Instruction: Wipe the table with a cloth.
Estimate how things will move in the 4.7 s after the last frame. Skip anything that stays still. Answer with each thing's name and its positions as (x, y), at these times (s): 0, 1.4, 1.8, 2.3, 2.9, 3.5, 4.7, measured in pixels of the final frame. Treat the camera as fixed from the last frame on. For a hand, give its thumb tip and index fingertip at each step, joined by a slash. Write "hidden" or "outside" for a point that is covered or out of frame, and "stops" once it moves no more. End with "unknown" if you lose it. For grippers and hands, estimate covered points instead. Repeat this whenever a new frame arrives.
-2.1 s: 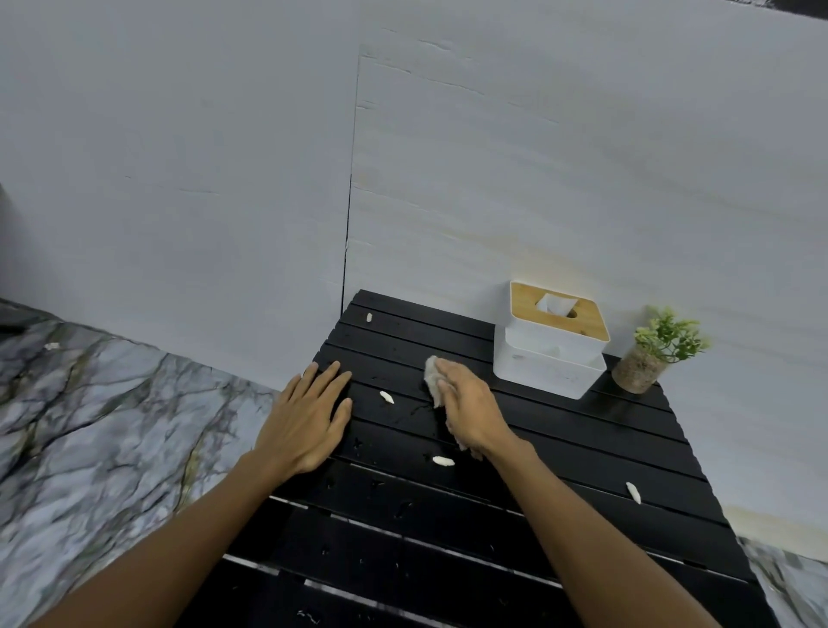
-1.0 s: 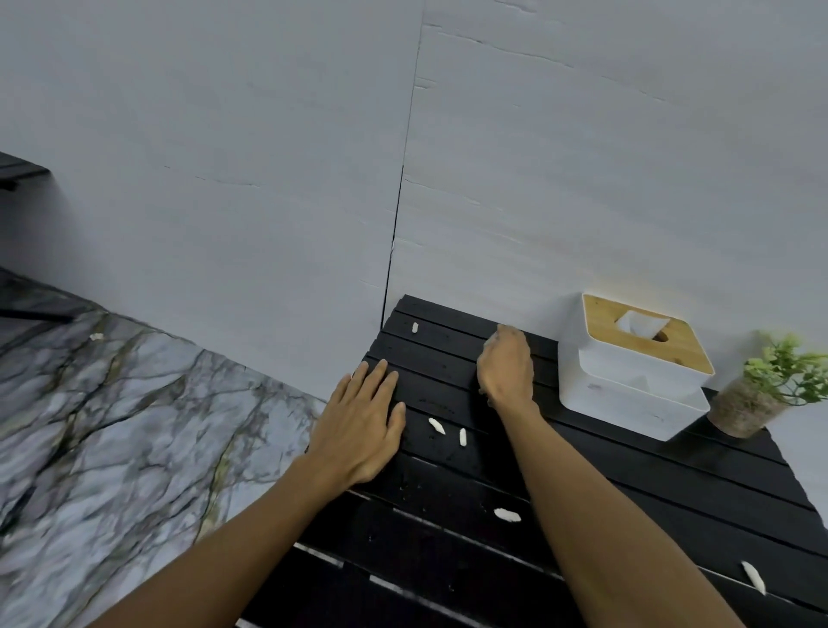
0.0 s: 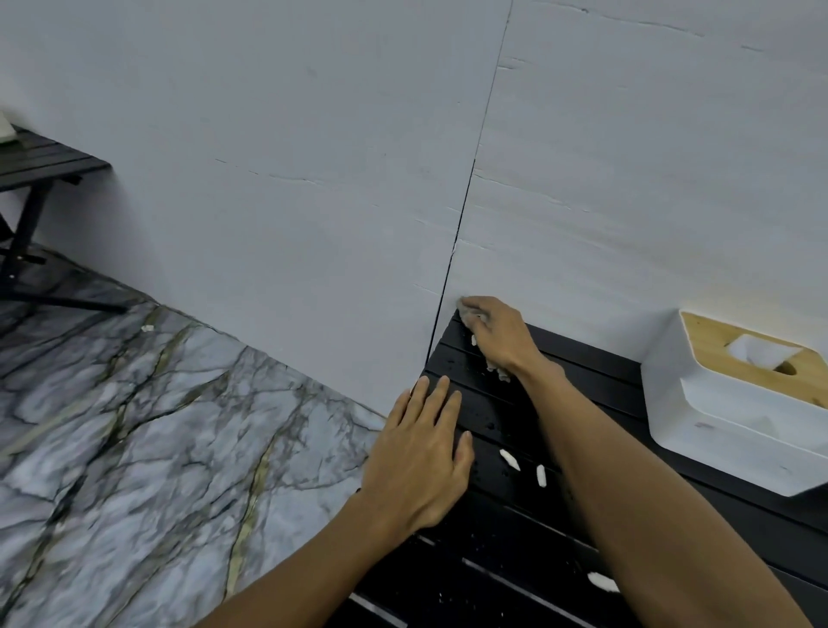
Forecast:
grey cloth: (472, 319) (523, 404) (505, 437) (531, 450) (546, 463) (535, 412) (497, 406)
small white scrap: (474, 341) (556, 484) (543, 510) stops
left hand: (470, 430)/(459, 380) (448, 499)/(439, 445) (449, 505)/(439, 439) (522, 467)/(504, 441) (493, 422)/(491, 415) (491, 364)/(486, 353) (436, 481)/(444, 452)
right hand: (472, 318)/(465, 308) (528, 389)/(510, 370) (493, 450)/(477, 404) (539, 504)/(570, 477) (599, 458)/(592, 451) (593, 402)/(599, 386) (494, 428)/(499, 381)

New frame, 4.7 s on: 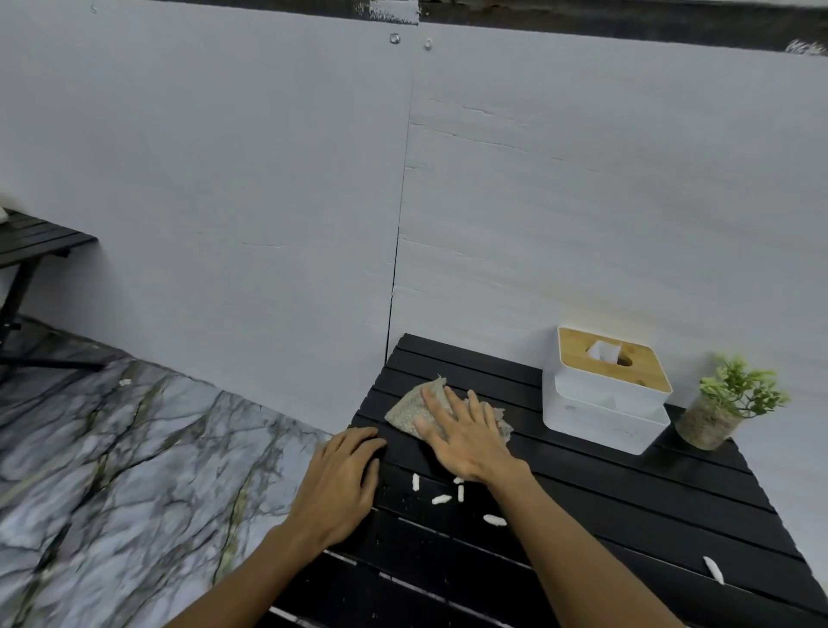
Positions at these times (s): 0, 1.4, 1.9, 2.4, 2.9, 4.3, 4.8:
grey cloth: (424, 408) (482, 504) (459, 499) (526, 499) (753, 560) (430, 414) (329, 477)
left hand: (374, 463)/(384, 445) (357, 495)/(362, 452) (370, 504)/(374, 466) (378, 520)/(375, 477) (378, 523)/(375, 478) (374, 507)/(369, 464) (321, 498)/(319, 450)
right hand: (421, 424)/(426, 390) (483, 472)/(469, 458) (469, 512)/(457, 483) (539, 524)/(539, 484) (768, 552)/(753, 536) (438, 429)/(446, 405) (343, 498)/(332, 460)

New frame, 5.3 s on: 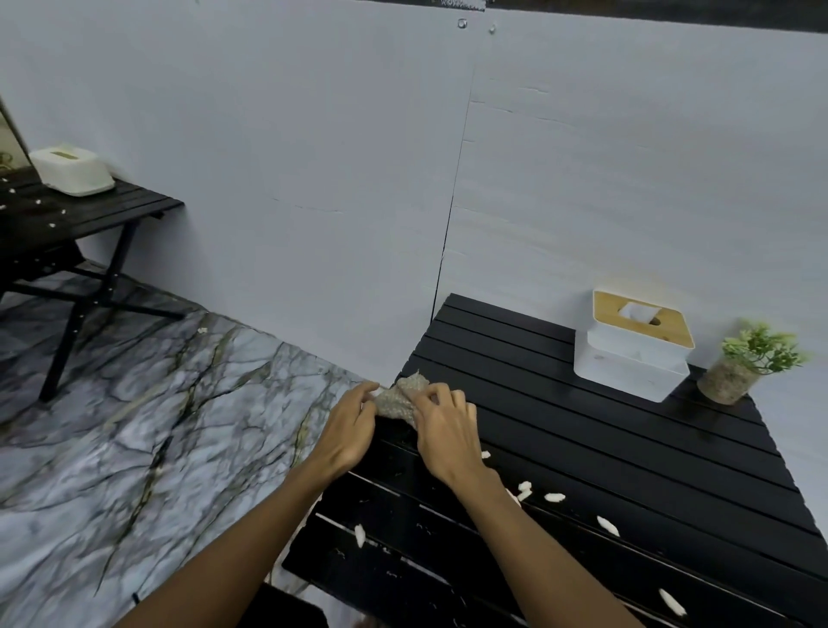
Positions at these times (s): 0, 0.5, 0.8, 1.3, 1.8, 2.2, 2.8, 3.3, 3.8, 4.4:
grey cloth: (400, 400) (384, 459) (379, 455) (381, 463) (354, 485) (338, 519) (385, 555) (414, 524) (412, 545) (503, 457)
left hand: (368, 403)/(377, 385) (378, 409)/(395, 408) (376, 410)/(398, 413) (373, 400)/(393, 404) (376, 398)/(395, 408) (378, 401)/(396, 410) (385, 438)/(393, 411) (391, 442)/(394, 416) (392, 442)/(395, 419) (411, 447)/(411, 422)
right hand: (423, 419)/(408, 392) (413, 456)/(386, 450) (397, 467)/(393, 444) (364, 500)/(360, 481) (348, 528)/(334, 512) (358, 569)/(332, 565) (399, 579)/(384, 544) (428, 525)/(422, 486) (428, 539)/(413, 519) (517, 446)/(505, 449)

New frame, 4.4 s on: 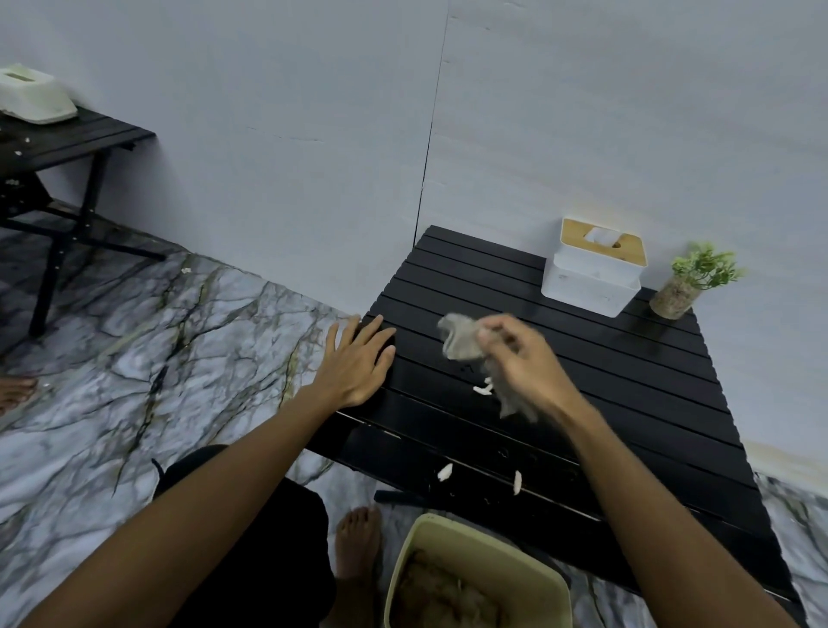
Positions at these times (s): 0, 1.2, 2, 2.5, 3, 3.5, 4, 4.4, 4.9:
grey cloth: (468, 344) (468, 379) (469, 378) (468, 314) (453, 362) (549, 359) (642, 403) (581, 417) (638, 471)
left hand: (391, 348)/(391, 330) (408, 366)/(409, 342) (414, 369)/(416, 343) (389, 360)/(389, 336) (388, 361)/(391, 334) (403, 372)/(406, 348) (410, 387)/(415, 363) (412, 396)/(415, 369) (411, 394)/(414, 368)
right hand: (481, 336)/(470, 339) (483, 377)/(463, 367) (488, 384)/(472, 366) (474, 326)/(479, 306) (471, 365)/(451, 352) (559, 383)/(555, 356) (657, 410)/(647, 389) (596, 447)/(595, 412) (659, 497)/(663, 463)

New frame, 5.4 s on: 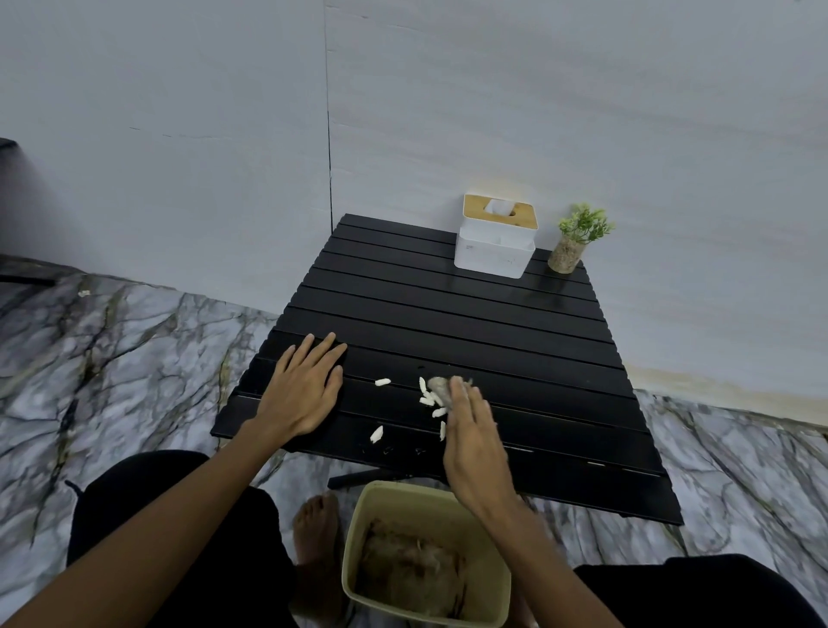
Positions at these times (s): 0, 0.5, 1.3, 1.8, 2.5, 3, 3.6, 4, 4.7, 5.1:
grey cloth: (440, 387) (491, 357) (410, 423) (387, 386) (405, 400) (369, 474) (535, 373) (366, 325) (408, 309) (288, 322)
left hand: (339, 371)/(341, 347) (338, 372)/(342, 348) (339, 370)/(342, 347) (339, 372)/(342, 348) (339, 372)/(341, 349) (338, 372)/(341, 348) (339, 372)/(341, 349) (310, 358)/(314, 333) (288, 342)/(292, 323) (267, 329)/(278, 318)
right hand: (457, 419)/(458, 380) (506, 372)/(508, 350) (438, 426)/(414, 402) (405, 399)/(390, 370) (430, 409)/(411, 385) (395, 482)/(363, 456) (526, 391)/(549, 371) (364, 354)/(367, 323) (412, 333)/(423, 306) (301, 346)/(292, 318)

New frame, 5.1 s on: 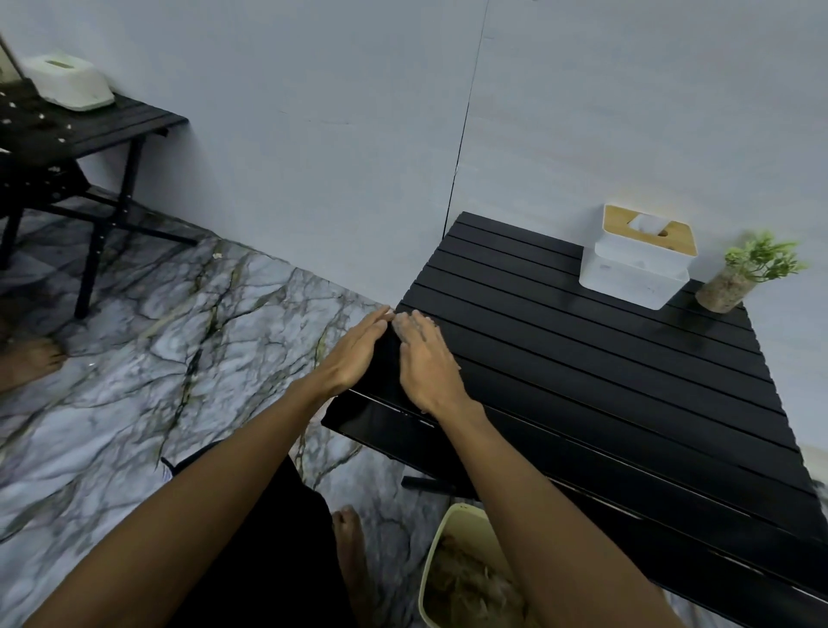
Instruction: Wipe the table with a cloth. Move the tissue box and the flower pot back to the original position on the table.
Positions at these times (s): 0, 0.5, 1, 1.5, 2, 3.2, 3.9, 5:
grey cloth: (401, 321) (361, 380) (419, 457) (578, 469) (747, 504) (748, 495) hidden hidden
white tissue box with wooden lid: (638, 256) (638, 256) (638, 256) (638, 256) (638, 256) (638, 256) (638, 256) (634, 235)
left hand: (383, 326)/(392, 315) (391, 319)/(408, 329) (401, 356)/(402, 334) (448, 379)/(439, 347) (495, 403)/(486, 365) (518, 430)/(507, 388) (567, 341)/(554, 285) (608, 275)/(604, 215)
right hand: (411, 348)/(405, 318) (360, 420)/(347, 379) (435, 490)/(403, 456) (604, 510)/(596, 461) (736, 542)/(766, 508) (729, 535)/(765, 506) (633, 355)/(712, 309) (618, 278)/(680, 234)

